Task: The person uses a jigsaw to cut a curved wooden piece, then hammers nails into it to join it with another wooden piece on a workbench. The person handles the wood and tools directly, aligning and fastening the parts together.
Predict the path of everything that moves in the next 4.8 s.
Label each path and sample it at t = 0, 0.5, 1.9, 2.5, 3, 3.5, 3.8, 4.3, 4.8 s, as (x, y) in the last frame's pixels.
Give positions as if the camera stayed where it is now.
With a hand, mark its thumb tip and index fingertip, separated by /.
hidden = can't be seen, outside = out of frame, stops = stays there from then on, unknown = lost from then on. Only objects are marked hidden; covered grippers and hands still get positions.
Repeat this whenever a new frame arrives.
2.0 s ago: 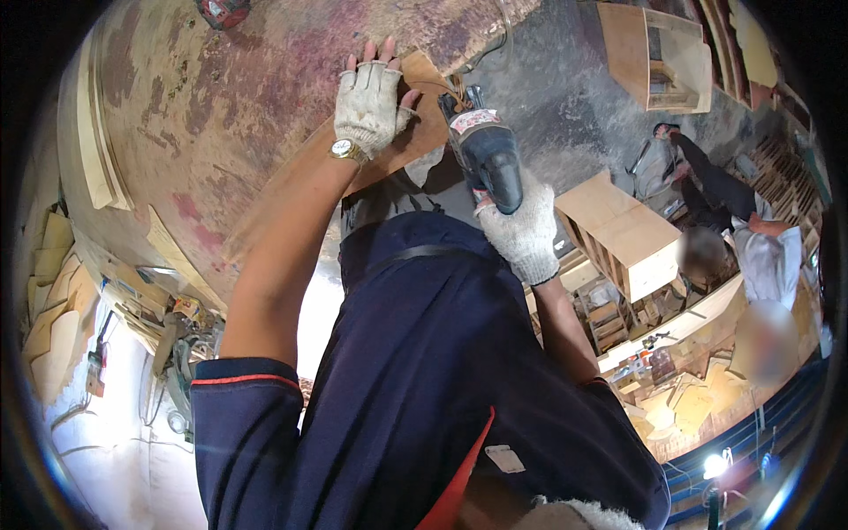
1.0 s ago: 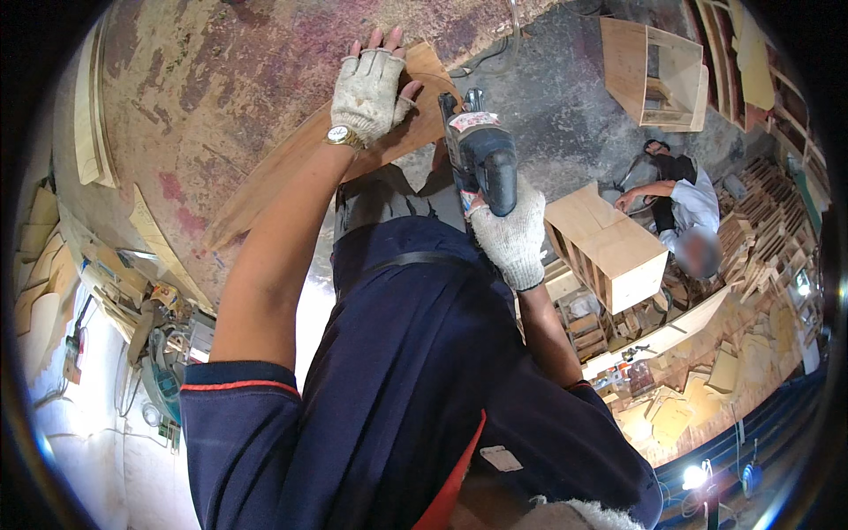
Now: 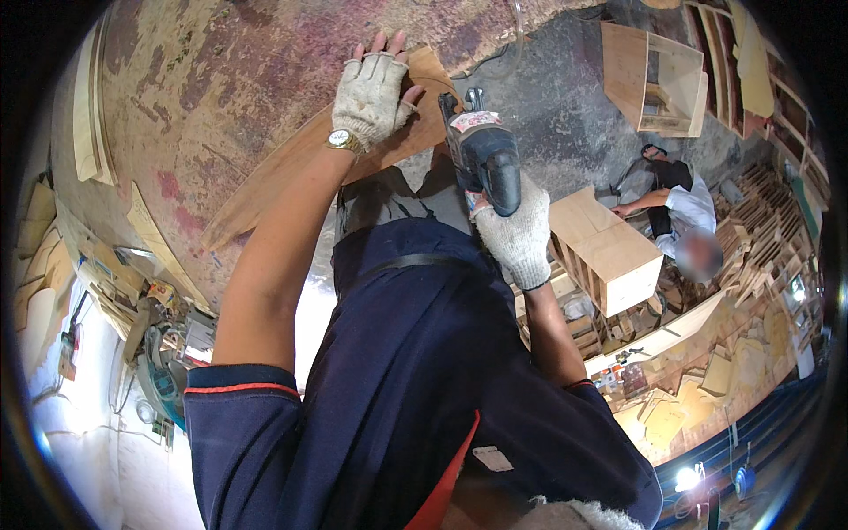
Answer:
dark blue jigsaw: (485, 155) (486, 150) (524, 189) (485, 196) (477, 191) (479, 187) (482, 183) (484, 179) (483, 173)
left hand: (416, 86)/(404, 49) (417, 86)/(405, 53) (402, 151)/(412, 84) (345, 76)/(302, 52) (341, 85)/(309, 53) unknown
right hand: (480, 198)/(488, 180) (485, 196)/(491, 179) (529, 220)/(534, 210) (487, 236)/(496, 220) (476, 232)/(482, 213) (482, 231)/(488, 215) (485, 229)/(490, 210) (491, 225)/(496, 208) (493, 221)/(499, 201)

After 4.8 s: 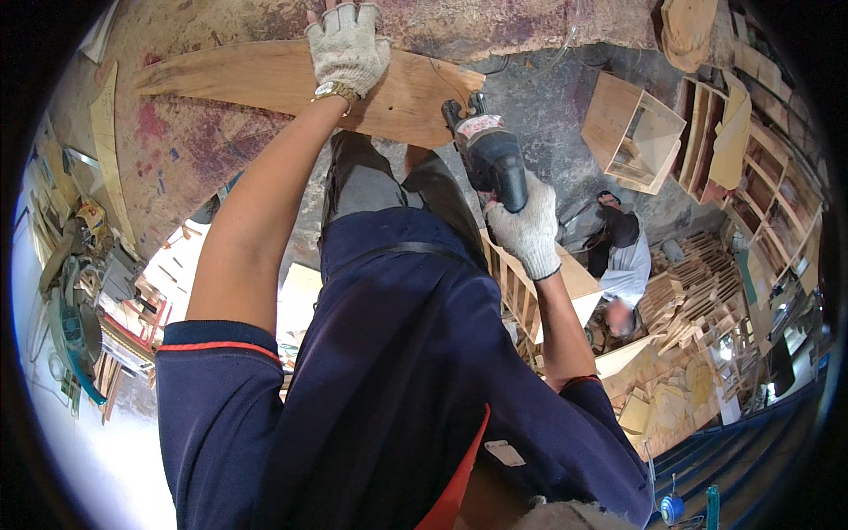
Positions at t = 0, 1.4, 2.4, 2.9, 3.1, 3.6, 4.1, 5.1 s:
dark blue jigsaw: (492, 151) (492, 138) (492, 129) (492, 122) (494, 120) (490, 118) (487, 117) (471, 161)
right hand: (490, 200)/(499, 183) (498, 187)/(506, 168) (501, 176)/(504, 150) (508, 174)/(511, 145) (509, 175)/(515, 142) (509, 171)/(511, 142) (503, 168)/(506, 140) (475, 208)/(486, 180)

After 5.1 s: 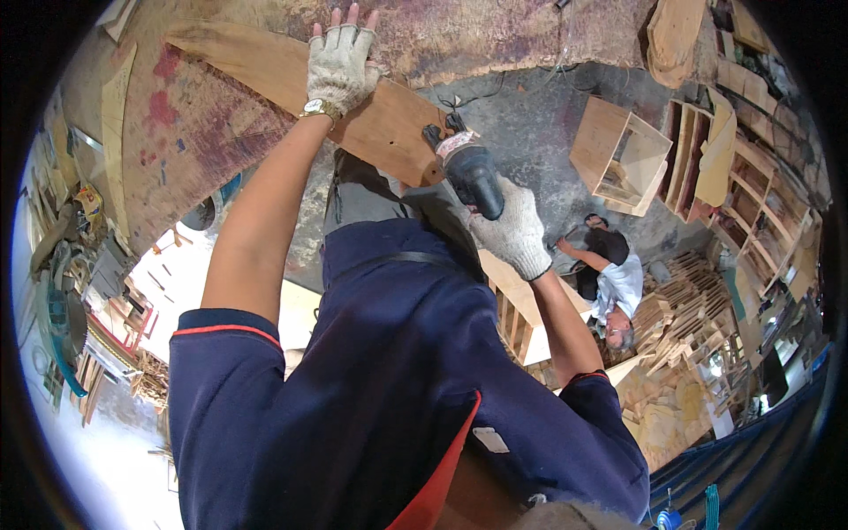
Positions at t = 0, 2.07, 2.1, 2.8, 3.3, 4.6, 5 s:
dark blue jigsaw: (468, 168) (460, 160) (460, 160) (455, 156) (451, 152) stops
right hand: (471, 213)/(481, 188) (459, 208)/(469, 183) (459, 208)/(468, 182) (449, 202)/(459, 179) (445, 197)/(454, 180) (451, 202)/(463, 179) (451, 197)/(463, 175)

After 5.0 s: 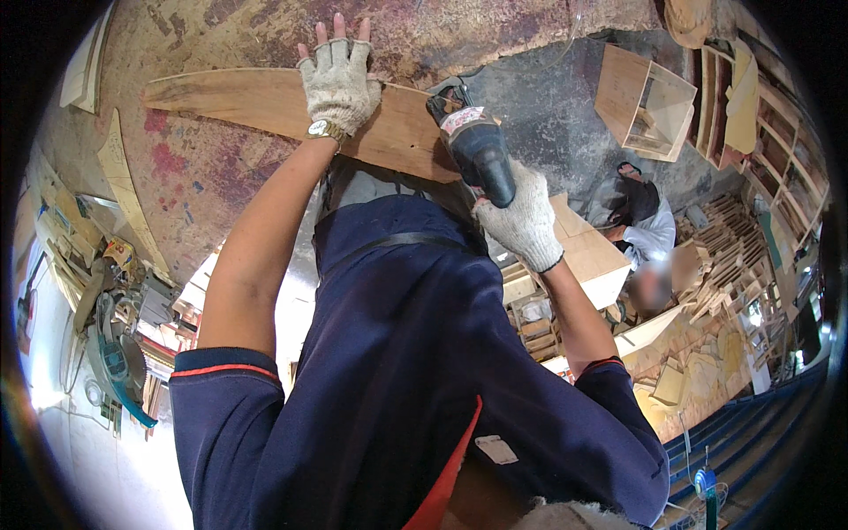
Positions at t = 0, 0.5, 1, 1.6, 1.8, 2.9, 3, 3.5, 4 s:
curved wooden piece: (301, 107) (298, 101) (340, 96) (304, 79) (255, 76) (222, 63) (216, 61) (176, 71) (182, 77)
dark blue jigsaw: (477, 147) (471, 159) (564, 206) (566, 251) (571, 248) (482, 28) (491, 12) outside outside
left hand: (372, 71)/(368, 20) (380, 65)/(367, 15) (303, 49)/(246, 98) (251, 44)/(197, 99) (211, 38)/(152, 80) (356, 123)/(317, 77) (350, 121)/(312, 79) (272, 104)/(245, 98) outside
right hand: (479, 199)/(488, 172) (490, 177)/(494, 164) (557, 196)/(562, 184) (556, 239)/(550, 237) (562, 236)/(559, 236) (557, 37)/(546, 18) (555, 23)/(540, 7) outside outside

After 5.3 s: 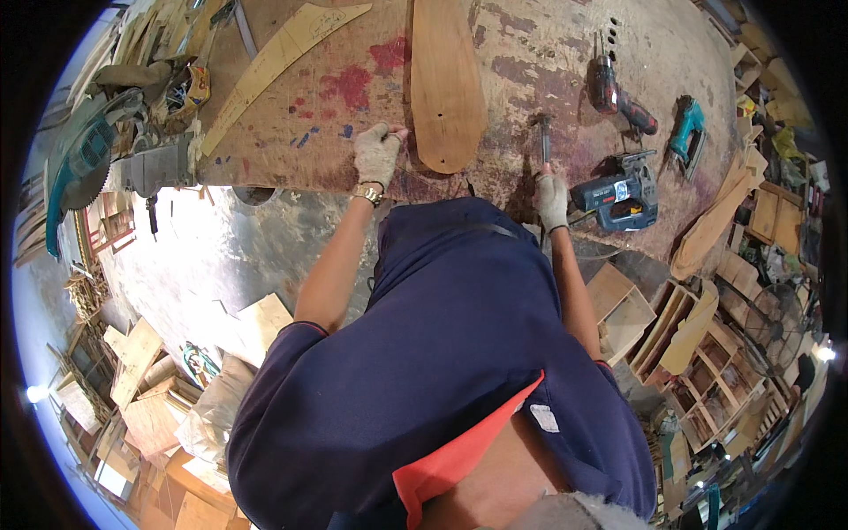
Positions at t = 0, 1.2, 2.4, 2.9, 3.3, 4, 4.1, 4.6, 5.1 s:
claw hammer: (546, 152) (526, 148) (464, 141) (461, 146) (469, 132) (555, 140) stops
small metal nail fastener: (400, 134) (441, 114) hidden hidden (441, 111) stops
left hand: (403, 133)/(401, 134) (440, 109)/(428, 108) (416, 100)/(388, 77) (413, 97)/(387, 74) (411, 98)/(388, 77) (509, 50)/(507, 37) (511, 42)/(513, 25) (485, 54)/(479, 57) (423, 131)/(421, 134)
right hand: (549, 162)/(541, 185) (527, 162)/(526, 178) (493, 140)/(492, 155) (473, 155)/(483, 166) (482, 154)/(494, 164) (538, 159)/(529, 171) (540, 160)/(531, 168) (534, 156)/(525, 166) (542, 154)/(532, 170)

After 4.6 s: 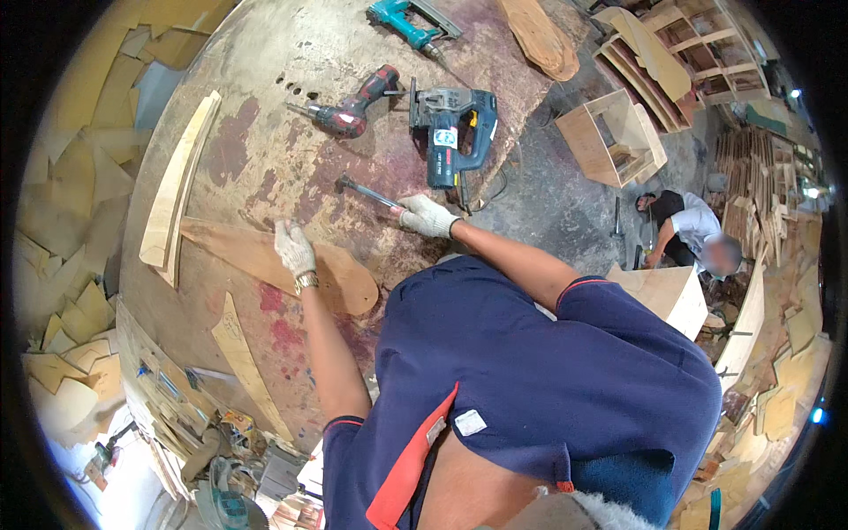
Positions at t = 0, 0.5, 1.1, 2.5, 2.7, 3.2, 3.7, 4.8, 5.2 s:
curved wooden piece: (268, 260) (268, 260) (268, 260) (292, 268) (291, 268) (291, 269) (291, 270) (285, 263) (283, 261)
claw hammer: (378, 199) (383, 182) (384, 176) (409, 249) (375, 254) (370, 243) (408, 250) (401, 224) (401, 224)
small metal nail fastener: hidden (342, 308) (361, 305) (362, 307) (362, 307) (362, 307) hidden hidden hidden
second curved wooden piece: (537, 32) (537, 32) (537, 32) (537, 32) (537, 32) (537, 32) (537, 32) (524, 16) outside
left hand: (290, 220)/(293, 223) (341, 296)/(344, 296) (365, 293)/(362, 292) (312, 273)/(286, 282) stops
right hand: (391, 210)/(402, 216) (394, 199)/(410, 207) (395, 193)/(410, 202) (411, 288)/(405, 276) (392, 271)/(406, 259) (403, 270)/(410, 256) (418, 262)/(425, 248) (568, 67)/(560, 72) (564, 35)/(564, 43)

